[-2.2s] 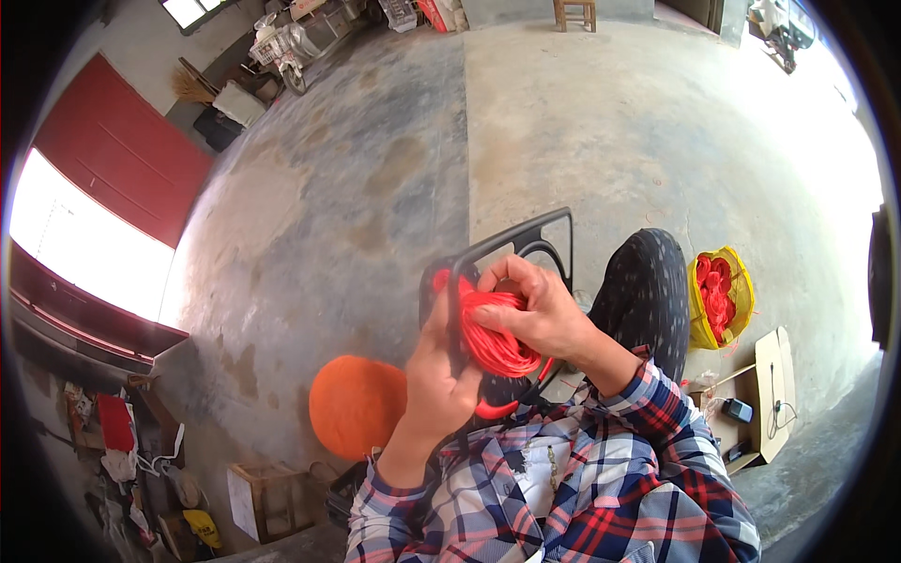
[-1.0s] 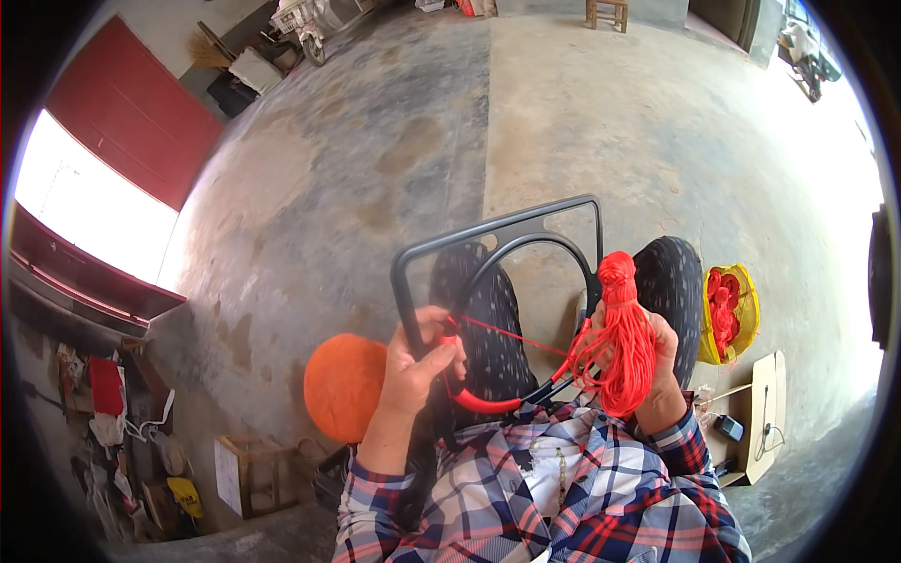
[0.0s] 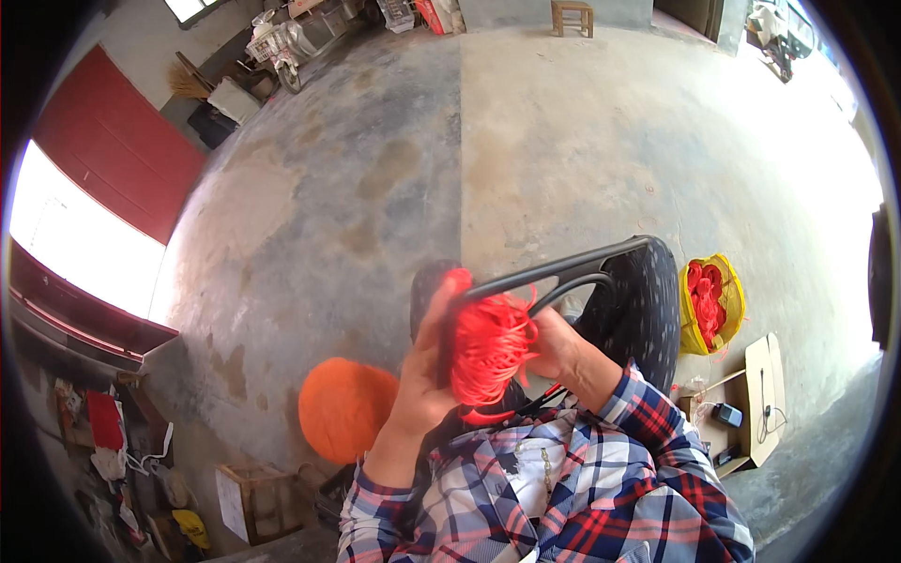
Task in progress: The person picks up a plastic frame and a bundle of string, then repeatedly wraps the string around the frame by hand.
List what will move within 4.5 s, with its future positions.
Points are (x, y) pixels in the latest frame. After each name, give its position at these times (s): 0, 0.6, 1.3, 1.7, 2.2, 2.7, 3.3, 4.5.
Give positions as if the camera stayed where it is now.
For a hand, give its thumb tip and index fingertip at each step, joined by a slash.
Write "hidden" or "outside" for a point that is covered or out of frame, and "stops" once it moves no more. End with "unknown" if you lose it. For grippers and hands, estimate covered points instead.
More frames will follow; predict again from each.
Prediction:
black plastic frame with ring: (529, 335) (483, 323) (498, 320) (514, 320) (522, 328) (506, 325) (515, 322) (493, 320)
red string bundle: (490, 338) (598, 340) (487, 346) (490, 342) (501, 306) (557, 335) (490, 326) (545, 308)
left hand: (486, 386)/(457, 301) (442, 355)/(433, 334) (459, 348)/(427, 289) (484, 357)/(465, 301) (472, 374)/(471, 347) (459, 349)/(452, 332) (483, 362)/(449, 287) (451, 350)/(446, 339)
right hand: (506, 299)/(483, 303) (636, 336)/(582, 325) (481, 330)/(488, 303) (512, 300)/(506, 306) (539, 289)/(519, 284) (582, 308)/(542, 308) (529, 295)/(514, 301) (556, 283)/(540, 280)

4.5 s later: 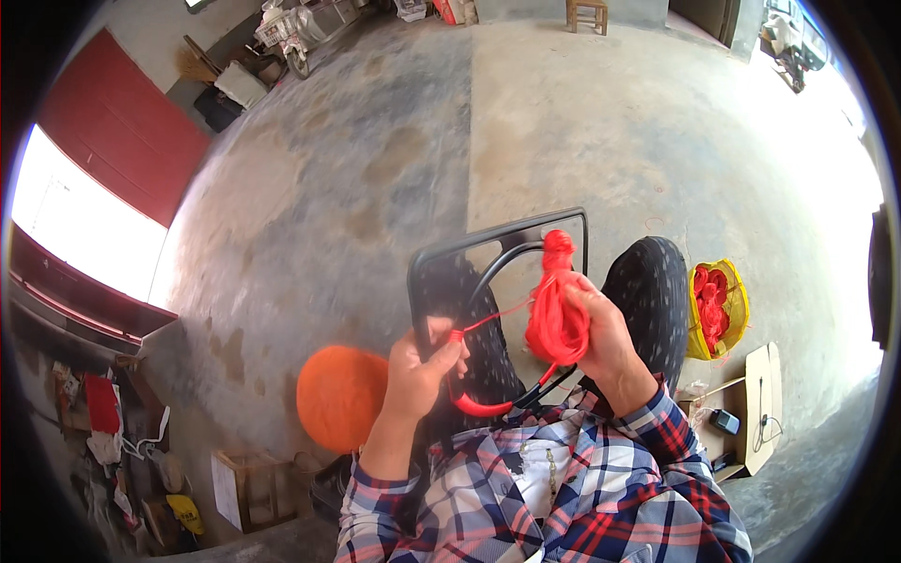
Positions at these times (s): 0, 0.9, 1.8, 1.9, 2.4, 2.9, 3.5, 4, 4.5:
black plastic frame with ring: (504, 317) (543, 328) (504, 318) (509, 318) (542, 335) (535, 329) (477, 316) (515, 319) (530, 321)
red string bundle: (558, 307) (516, 293) (572, 301) (538, 333) (497, 364) (506, 311) (668, 279) (505, 359) (498, 344)
left hand: (460, 346)/(455, 334) (493, 370)/(495, 337) (459, 335)/(458, 322) (464, 340)/(459, 318) (495, 362)/(483, 298) (482, 358)/(483, 331) (422, 334)/(419, 319) (471, 350)/(435, 280) (492, 354)/(465, 280)
right hand: (570, 282)/(553, 278) (555, 290)/(529, 283) (588, 267)/(565, 263) (539, 305)/(527, 273) (533, 292)/(501, 308) (554, 292)/(537, 289) (713, 231)/(690, 230) (504, 340)/(495, 302) (527, 310)/(515, 307)

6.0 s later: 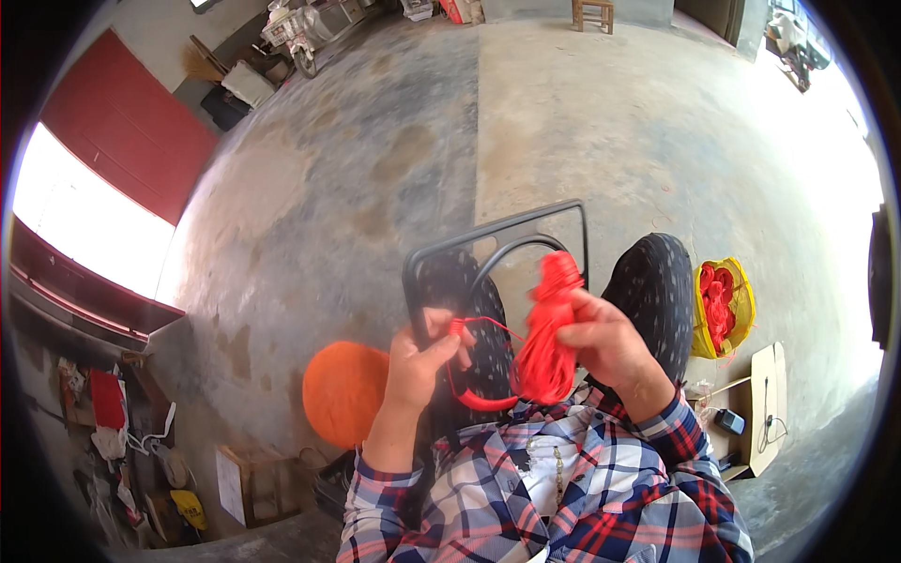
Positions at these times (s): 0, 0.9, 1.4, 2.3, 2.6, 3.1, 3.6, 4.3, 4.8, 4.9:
black plastic frame with ring: (504, 312) (542, 323) (515, 309) (532, 312) (532, 312) (519, 310) (518, 308) (552, 328) (533, 320) (532, 320)
red string bundle: (549, 335) (528, 317) (586, 372) (528, 322) (527, 327) (549, 321) (522, 359) (513, 319) (580, 363) (568, 368)
left hand: (458, 337)/(458, 321) (492, 356)/(484, 341) (453, 336)/(447, 297) (491, 351)/(482, 320) (493, 354)/(481, 324) (473, 342)/(471, 325) (471, 341)/(465, 308) (504, 376)/(472, 286) (480, 345)/(478, 318) (482, 343)/(479, 319)
right hand: (563, 319)/(541, 294) (558, 303)/(539, 296) (613, 368)/(557, 356) (507, 319)/(506, 309) (501, 327)/(502, 304) (536, 313)/(540, 297) (525, 353)/(509, 298) (531, 272)/(501, 272) (616, 382)/(571, 356) (593, 385)/(554, 361)

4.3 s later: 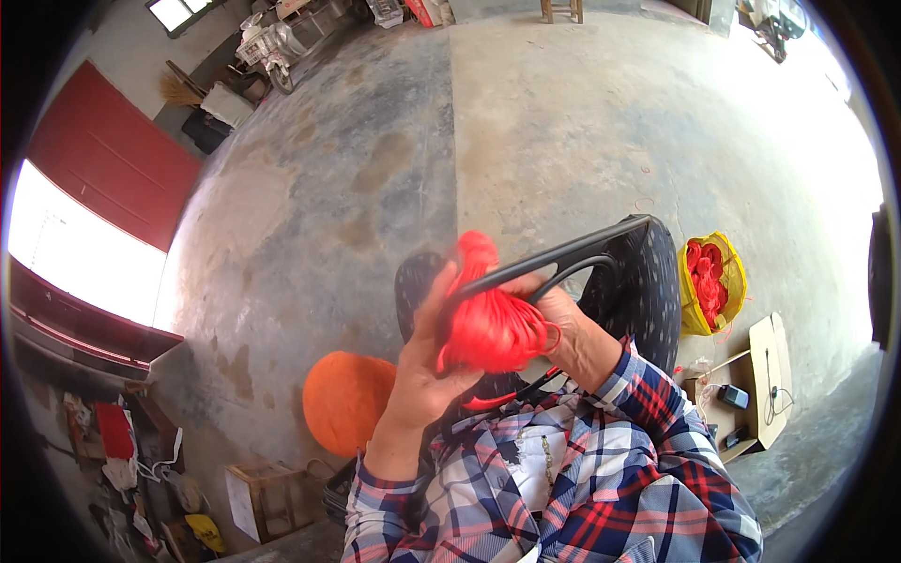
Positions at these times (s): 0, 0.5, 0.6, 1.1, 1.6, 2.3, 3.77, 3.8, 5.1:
black plastic frame with ring: (529, 318) (510, 312) (509, 311) (505, 303) (531, 318) (490, 304) (482, 306) (482, 306) (522, 316)
red string bundle: (490, 312) (556, 350) (545, 355) (497, 317) (498, 327) (541, 340) (523, 329) (522, 336) (490, 308)
left hand: (486, 369)/(446, 283) (459, 341)/(456, 315) (461, 339)/(457, 315) (463, 341)/(432, 270) (504, 372)/(462, 265) (440, 326)/(436, 309) (445, 332)/(438, 301) (445, 331)/(441, 300) (483, 361)/(457, 282)
right hand: (502, 265)/(474, 268) (594, 366)/(547, 344) (571, 370)/(533, 350) (494, 311)/(485, 273) (503, 279)/(483, 282) (583, 320)/(549, 296) (570, 331)/(533, 304) (574, 338)/(533, 312) (506, 259)/(485, 261)

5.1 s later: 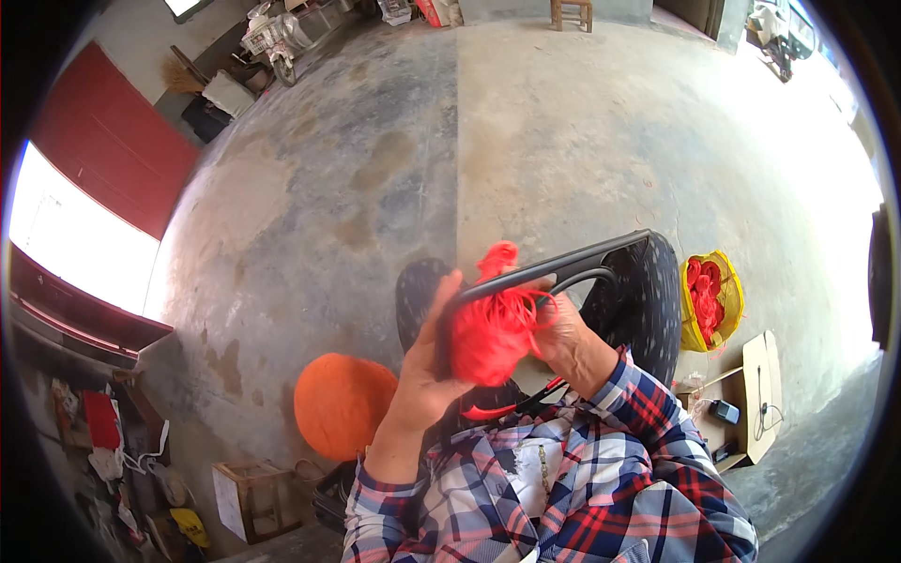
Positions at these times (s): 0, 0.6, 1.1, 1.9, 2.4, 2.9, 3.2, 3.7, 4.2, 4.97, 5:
black plastic frame with ring: (529, 331) (486, 316) (504, 316) (531, 333) (497, 318) (484, 315) (485, 317) (522, 324) (497, 319) (454, 309) (460, 310)
red string bundle: (496, 321) (564, 342) (495, 339) (493, 337) (567, 327) (590, 362) (535, 334) (495, 374) (536, 327) (520, 328) (502, 343)
left hand: (488, 375)/(465, 293) (431, 342)/(426, 317) (456, 361)/(426, 291) (480, 379)/(454, 291) (441, 353)/(444, 339) (408, 356)/(417, 304) (373, 344)/(431, 323) (445, 358)/(478, 343) (423, 346)/(457, 347) (401, 349)/(412, 336) (402, 349)/(416, 339)
right hand: (514, 271)/(491, 272) (615, 302)/(567, 290) (491, 342)/(485, 298) (518, 292)/(495, 298) (590, 327)/(549, 297) (617, 340)/(566, 343) (550, 343)/(519, 310) (546, 307)/(512, 309) (579, 290)/(540, 287) (541, 299)/(512, 286) (519, 318)/(490, 295)

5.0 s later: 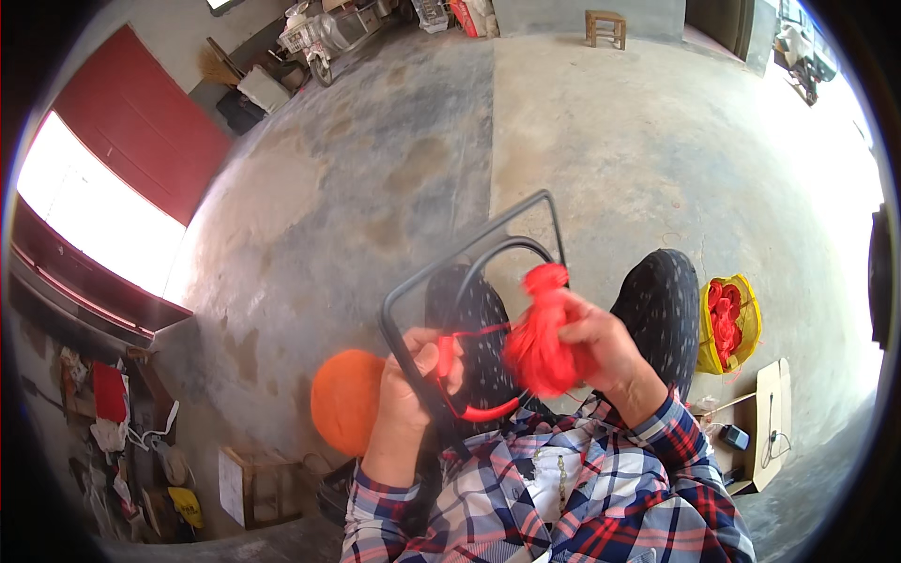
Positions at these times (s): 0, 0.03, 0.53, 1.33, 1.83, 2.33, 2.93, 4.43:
black plastic frame with ring: (484, 312) (490, 314) (554, 339) (495, 315) (528, 319) (546, 322) (501, 317) (568, 358)
red string bundle: (546, 335) (529, 348) (514, 390) (597, 347) (516, 354) (528, 338) (567, 368) (545, 393)
left hand: (430, 347)/(441, 336) (431, 347)/(445, 339) (474, 359)/(510, 345) (451, 355)/(444, 330) (476, 334)/(501, 324) (465, 344)/(509, 352) (464, 345)/(461, 314) (490, 359)/(524, 346)
right hand: (569, 308)/(541, 294) (547, 324)/(520, 301) (541, 328)/(505, 332) (623, 283)/(583, 303) (506, 320)/(509, 294) (561, 296)/(524, 286) (584, 326)/(536, 337) (557, 325)/(510, 321)

